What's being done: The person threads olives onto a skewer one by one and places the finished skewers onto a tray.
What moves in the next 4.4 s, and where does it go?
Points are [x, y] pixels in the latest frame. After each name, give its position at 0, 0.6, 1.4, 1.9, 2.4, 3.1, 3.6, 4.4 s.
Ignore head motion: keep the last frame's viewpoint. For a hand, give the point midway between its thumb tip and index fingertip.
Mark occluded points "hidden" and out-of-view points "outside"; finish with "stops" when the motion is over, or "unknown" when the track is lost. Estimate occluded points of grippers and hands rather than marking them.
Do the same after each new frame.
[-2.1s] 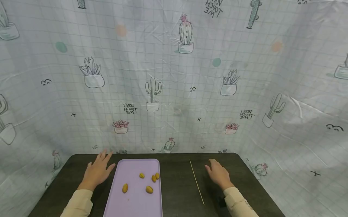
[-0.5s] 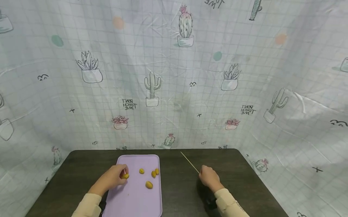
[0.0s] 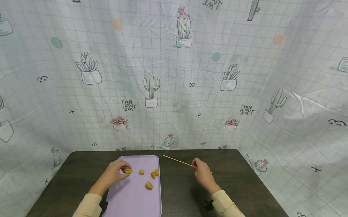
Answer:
thin wooden skewer: [188, 165] [186, 162] [185, 159] [180, 161] [175, 161] [170, 162] [170, 163] [168, 164]
yellow-green olive: [128, 171] [129, 168] [132, 165] [134, 164] [137, 163] [139, 163] stops
left hand: [136, 171] [139, 168] [141, 166] [143, 163] [146, 163] [148, 163] stops
right hand: [198, 166] [197, 162] [200, 160] [195, 160] [190, 160] [187, 161] stops

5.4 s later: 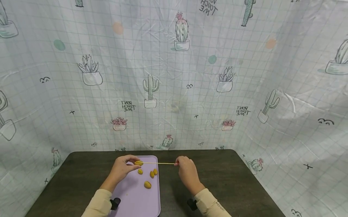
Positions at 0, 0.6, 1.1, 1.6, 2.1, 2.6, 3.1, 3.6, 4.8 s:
thin wooden skewer: [164, 163] [163, 163] [162, 162] [160, 161] [161, 161] [159, 162] [156, 162] [154, 162] [151, 162]
right hand: [183, 163] [180, 163] [180, 162] [178, 161] [178, 161] [176, 162] [175, 162] [173, 162] [170, 163]

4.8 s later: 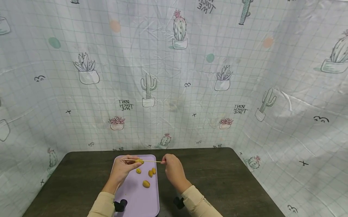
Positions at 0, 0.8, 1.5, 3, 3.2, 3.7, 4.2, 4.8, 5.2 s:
thin wooden skewer: [149, 161] [146, 161] [144, 161] [155, 156] [156, 156] [160, 158] [160, 162] stops
yellow-green olive: [140, 162] [142, 161] [144, 162] [159, 158] [160, 159] [164, 160] [164, 164] stops
plump yellow-green olive: [146, 184] [146, 184] [146, 184] [146, 183] [146, 183] [134, 163] stops
left hand: [147, 160] [149, 160] [152, 161] [153, 183] [153, 183] [143, 163] stops
right hand: [168, 162] [166, 162] [163, 162] [173, 158] [175, 159] [178, 160] [178, 163] stops

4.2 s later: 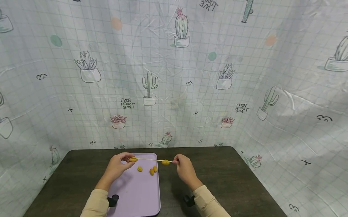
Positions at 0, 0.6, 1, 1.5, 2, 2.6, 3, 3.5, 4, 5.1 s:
thin wooden skewer: [162, 160] [161, 161] [160, 162] [160, 163] [159, 163] [159, 163] [157, 164] [156, 163] [154, 163] [153, 163]
yellow-green olive: [165, 162] [166, 162] [165, 164] [164, 165] [164, 166] [164, 165] [163, 165] [161, 165] [159, 165] [158, 166]
plump yellow-green olive: [133, 159] [133, 159] [135, 160] [136, 163] [137, 163] [138, 162] [140, 163] [140, 163] [141, 163] [143, 164]
left hand: [141, 159] [142, 159] [143, 160] [145, 163] [145, 163] [145, 162] [148, 163] [148, 163] [149, 163] [151, 164]
right hand: [180, 161] [179, 162] [179, 163] [178, 163] [178, 164] [178, 163] [177, 164] [175, 164] [173, 163] [172, 164]

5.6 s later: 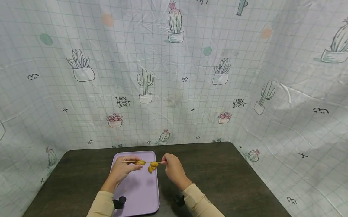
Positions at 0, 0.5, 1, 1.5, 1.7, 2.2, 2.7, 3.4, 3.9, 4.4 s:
thin wooden skewer: [148, 162] [147, 162] [146, 162] [149, 159] [153, 157] [155, 157] [157, 157] [160, 161] stops
yellow-green olive: [154, 164] [154, 164] [152, 164] [155, 161] [158, 160] [160, 160] [162, 160] [165, 163] stops
plump yellow-green olive: [141, 163] [142, 162] [143, 163] [145, 160] [149, 158] [151, 158] [153, 158] [157, 161] stops
small yellow-green olive: [138, 168] [138, 168] [138, 168] [138, 168] [138, 168] [138, 168] [138, 168] [132, 159] stops
left hand: [149, 163] [149, 162] [150, 163] [151, 160] [149, 161] [143, 166] [146, 168] [141, 159] [142, 159] [143, 160]
right hand: [168, 162] [167, 162] [166, 162] [169, 160] [171, 158] [174, 159] [175, 159] [179, 161] stops

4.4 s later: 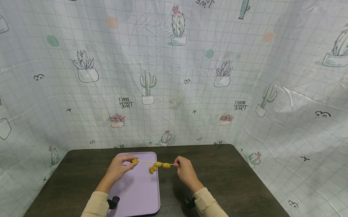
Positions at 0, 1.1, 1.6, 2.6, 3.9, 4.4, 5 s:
small yellow-green olive: [135, 161] [138, 165] [139, 166] [142, 167] [143, 167] [144, 166] [154, 158]
left hand: [145, 161] [147, 165] [148, 166] [151, 167] [153, 167] [153, 165] [153, 168]

